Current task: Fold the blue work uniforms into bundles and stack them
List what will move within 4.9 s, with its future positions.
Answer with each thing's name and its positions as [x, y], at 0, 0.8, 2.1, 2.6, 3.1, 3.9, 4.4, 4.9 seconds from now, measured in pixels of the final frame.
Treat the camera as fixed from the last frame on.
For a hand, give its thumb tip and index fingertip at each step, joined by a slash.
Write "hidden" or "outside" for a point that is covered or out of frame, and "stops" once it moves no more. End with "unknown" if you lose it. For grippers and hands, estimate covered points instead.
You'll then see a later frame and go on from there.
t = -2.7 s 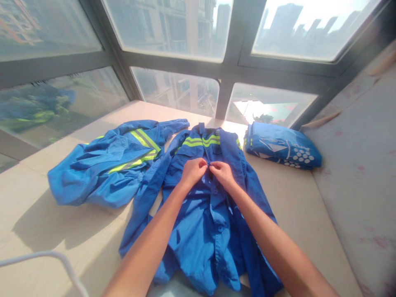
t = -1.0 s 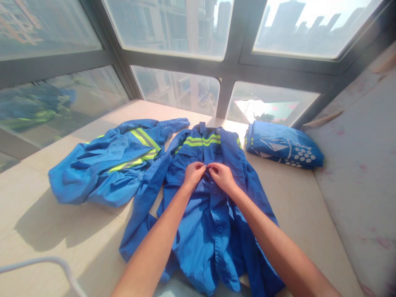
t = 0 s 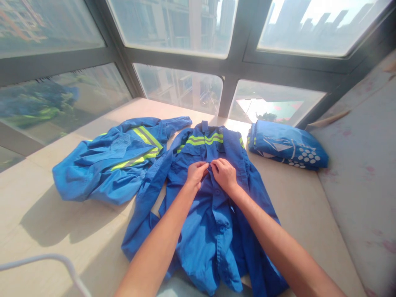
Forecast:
left hand: [210, 163]/[209, 165] [209, 168]/[207, 166] [210, 169]/[209, 169] [213, 173]/[212, 172] [211, 172]/[210, 170] stops

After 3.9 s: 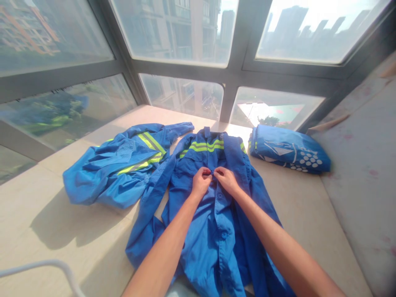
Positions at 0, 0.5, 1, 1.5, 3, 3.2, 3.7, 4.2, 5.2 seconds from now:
left hand: [213, 175]/[210, 172] [214, 177]/[213, 173] [213, 177]/[212, 173] [210, 173]/[211, 172] [210, 161]/[211, 157] [210, 161]/[212, 161] [212, 155]/[213, 155] [213, 158]/[215, 157] [216, 156]/[216, 158]
right hand: [215, 173]/[213, 174] [217, 172]/[214, 173] [216, 173]/[214, 175] [216, 174]/[212, 174] [216, 158]/[215, 159] [218, 158]/[216, 158] [220, 155]/[218, 155] [219, 157]/[218, 156] [218, 160]/[215, 156]

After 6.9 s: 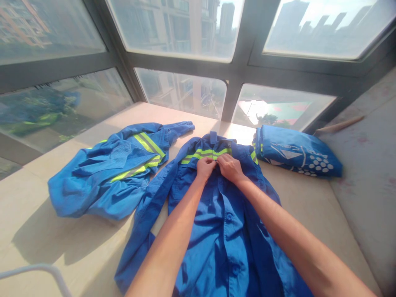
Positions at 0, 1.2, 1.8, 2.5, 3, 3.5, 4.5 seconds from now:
blue work jacket with reflective stripes: [214, 210] [215, 210] [211, 200] [214, 193] [215, 196] [209, 193] [211, 199]
left hand: [215, 162]/[215, 162] [216, 163]/[216, 161] [207, 157]/[207, 154] [181, 185]/[180, 174] [177, 228]/[168, 204] unknown
right hand: [218, 161]/[216, 164] [217, 160]/[217, 161] [222, 158]/[220, 151] [236, 179]/[233, 169] [270, 238]/[270, 221] [281, 223]/[274, 215] [262, 234]/[257, 228]

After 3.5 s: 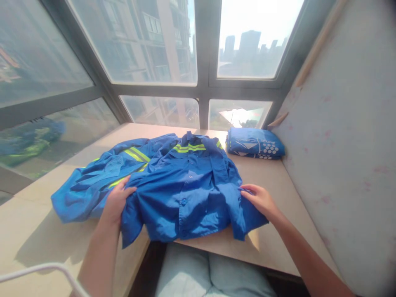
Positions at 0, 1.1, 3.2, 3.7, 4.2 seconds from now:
blue work jacket with reflective stripes: [191, 183] [192, 187] [199, 190] [194, 191] [193, 186]
right hand: [242, 191]/[239, 189] [232, 203]/[229, 201] [254, 208]/[247, 205] [256, 205]/[251, 202] unknown

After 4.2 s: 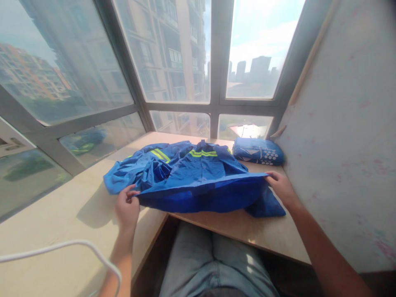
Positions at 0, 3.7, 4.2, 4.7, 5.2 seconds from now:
blue work jacket with reflective stripes: [203, 176] [198, 167] [203, 180] stops

